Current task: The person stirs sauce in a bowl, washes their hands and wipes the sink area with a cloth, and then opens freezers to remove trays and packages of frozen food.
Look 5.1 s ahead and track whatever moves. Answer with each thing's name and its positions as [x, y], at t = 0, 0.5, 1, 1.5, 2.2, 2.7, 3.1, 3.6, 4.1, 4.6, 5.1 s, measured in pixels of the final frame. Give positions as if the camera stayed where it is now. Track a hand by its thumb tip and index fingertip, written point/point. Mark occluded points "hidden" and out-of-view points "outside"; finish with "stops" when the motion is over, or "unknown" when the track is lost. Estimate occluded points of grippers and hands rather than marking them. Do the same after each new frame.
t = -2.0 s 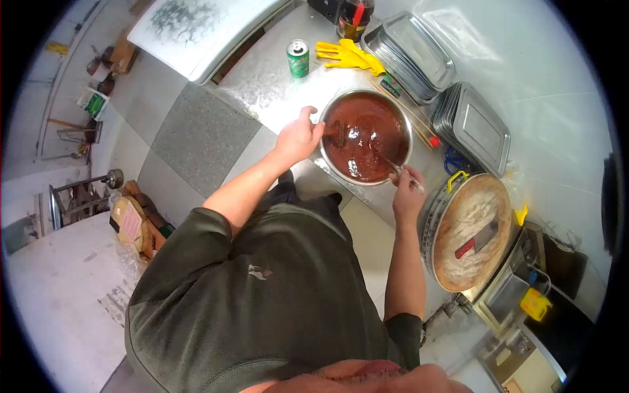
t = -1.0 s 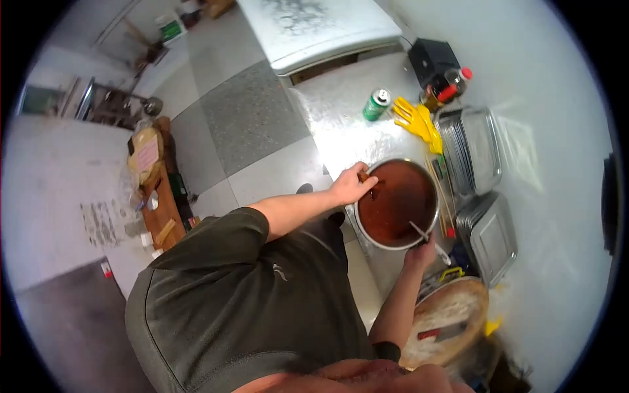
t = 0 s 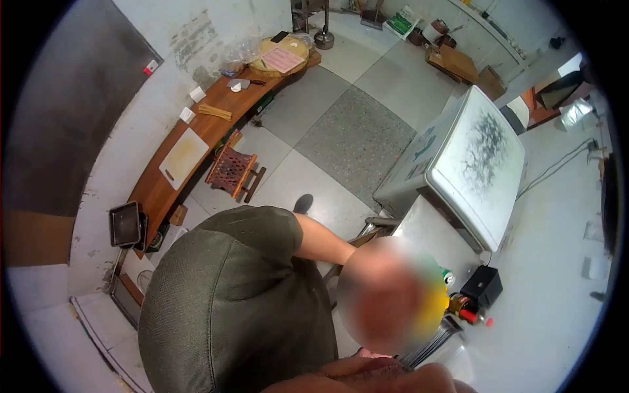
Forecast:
steel bowl of red sauce: [385, 307] [409, 144] [421, 72] [397, 11] outside outside outside outside outside stops
metal ladle: hidden hidden [463, 78] [417, 7] outside outside outside outside outside stops
left hand: [406, 319]/[415, 314] [419, 114]/[427, 123] [399, 39]/[394, 39] outside outside outside outside outside outside outside outside

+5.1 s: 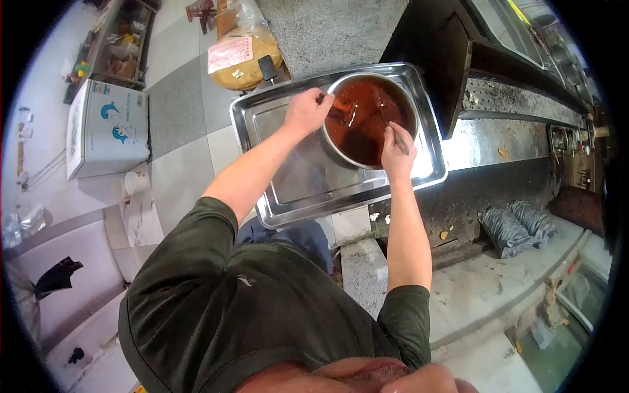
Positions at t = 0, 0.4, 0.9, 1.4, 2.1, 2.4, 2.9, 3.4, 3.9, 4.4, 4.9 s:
metal ladle: [392, 132] [384, 132] [407, 157] [415, 147] [407, 171] [407, 171] hidden hidden hidden hidden hidden
wooden-handled basting brush: [338, 106] [338, 109] [335, 112] [334, 121] hidden hidden hidden hidden hidden hidden hidden
left hand: [332, 98]/[323, 102] [336, 105]/[323, 109] [323, 102]/[316, 107] [325, 113]/[315, 119] [259, 89]/[294, 105] [187, 106]/[201, 113] [102, 157]/[106, 161] [95, 171]/[99, 171] [98, 111]/[100, 112] [99, 22]/[100, 23] [107, 4]/[108, 4]
right hand: [390, 130]/[391, 126] [387, 132]/[385, 129] [406, 163]/[409, 157] [421, 145]/[418, 148] [393, 193]/[402, 187] [370, 207]/[382, 199] [189, 158]/[196, 148] [182, 92]/[190, 90] [134, 39]/[138, 35] [168, 18]/[172, 16] outside

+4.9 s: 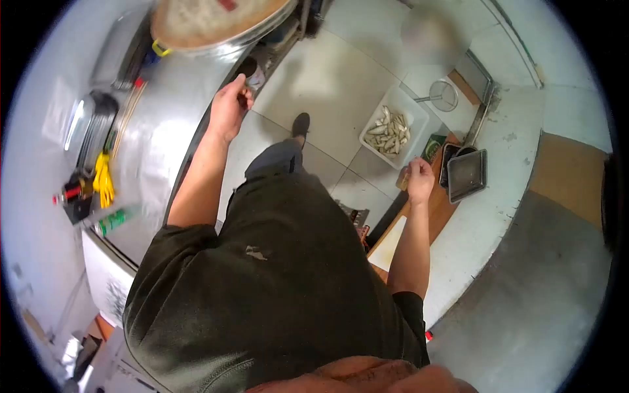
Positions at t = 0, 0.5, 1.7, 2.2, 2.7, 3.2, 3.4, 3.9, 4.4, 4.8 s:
left hand: [241, 75]/[245, 90] outside outside outside outside outside outside outside outside outside

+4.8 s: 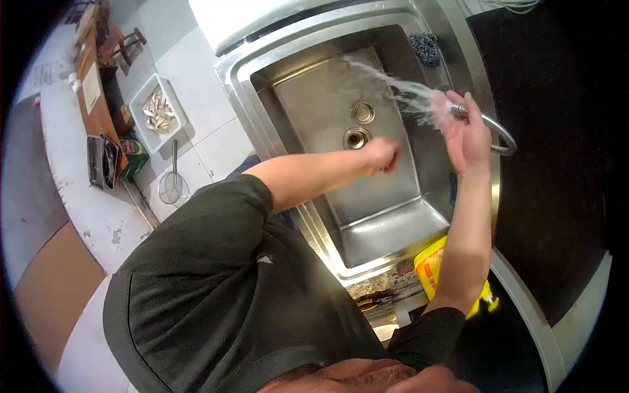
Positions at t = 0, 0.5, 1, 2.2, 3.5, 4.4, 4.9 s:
round metal sink strainer: [363, 112] [363, 112] hidden [381, 113] [394, 112] [381, 103] [349, 105]
left hand: [398, 148]/[396, 156] [391, 167]/[386, 170] [406, 124]/[408, 123] [382, 120]/[385, 112] [403, 93]/[403, 101] [387, 122]/[382, 99] [361, 125]/[353, 104]
right hand: [468, 97]/[449, 94] [466, 102]/[444, 98] [451, 103]/[432, 97] [378, 134]/[380, 126] [420, 150]/[417, 148] [478, 159]/[472, 158] [479, 153]/[480, 146]

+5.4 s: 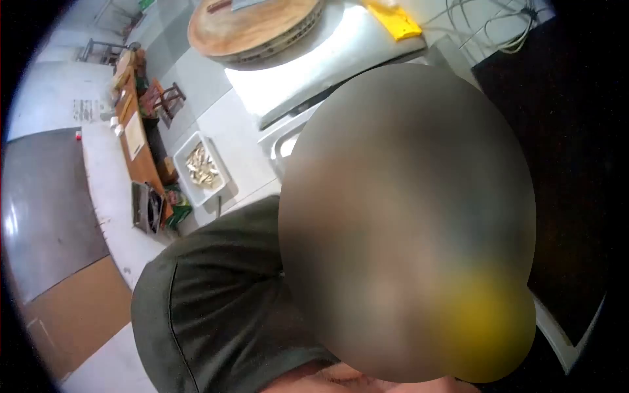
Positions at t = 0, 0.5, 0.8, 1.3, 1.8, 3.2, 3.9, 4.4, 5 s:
round metal sink strainer: [373, 184] [365, 193] [372, 197] [383, 206] [396, 180] hidden hidden [373, 164] [315, 134]
blue cleaning cloth: [486, 239] [486, 239] [486, 239] [485, 233] [416, 223] hidden hidden [408, 203] [343, 18]
left hand: [377, 188]/[368, 198] [376, 189]/[367, 194] [383, 192]/[374, 193] [393, 216]/[381, 206] [402, 198]/[399, 172] [428, 142]/[418, 129] [443, 143]/[431, 134] [380, 171]/[369, 160] [317, 141]/[316, 129]
right hand: [394, 214]/[405, 205] [421, 300]/[392, 255] [435, 281]/[417, 244] [483, 233]/[498, 238] [428, 222]/[425, 219] [409, 160]/[409, 150] [434, 170]/[429, 163] [402, 190]/[412, 188] [332, 28]/[332, 18]

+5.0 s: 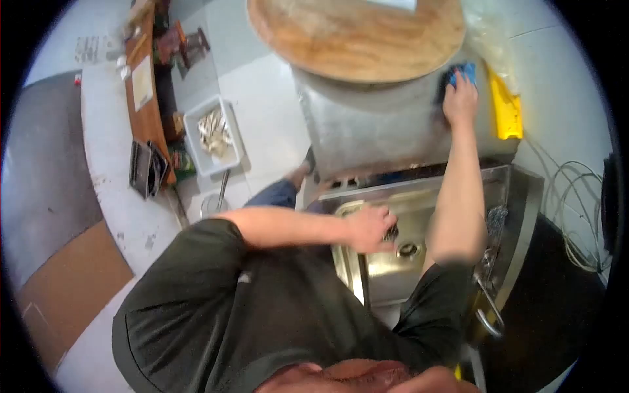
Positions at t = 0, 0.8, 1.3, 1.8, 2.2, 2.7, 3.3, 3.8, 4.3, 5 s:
round metal sink strainer: [390, 232] [230, 140] [240, 126] [274, 140] [260, 146] [274, 138] [284, 148] [303, 169] [356, 200] [431, 160]
blue cleaning cloth: [461, 76] [314, 109] [362, 150] [450, 87] [489, 150] [427, 180] [479, 189] [394, 202] [365, 251] [383, 316]
left hand: [391, 248]/[390, 219] [235, 144]/[238, 126] [243, 129]/[251, 109] [280, 144]/[282, 121] [265, 148]/[269, 125] [278, 139]/[286, 119] [288, 149]/[294, 128] [308, 178]/[318, 157] [361, 216]/[364, 189] [432, 174]/[441, 143]
right hand: [446, 83]/[451, 70] [288, 130]/[295, 114] [336, 153]/[363, 152] [437, 97]/[452, 87] [483, 138]/[496, 154] [432, 182]/[444, 177] [461, 185]/[473, 185] [359, 205]/[375, 198] [355, 270]/[356, 258] [395, 322]/[396, 313]

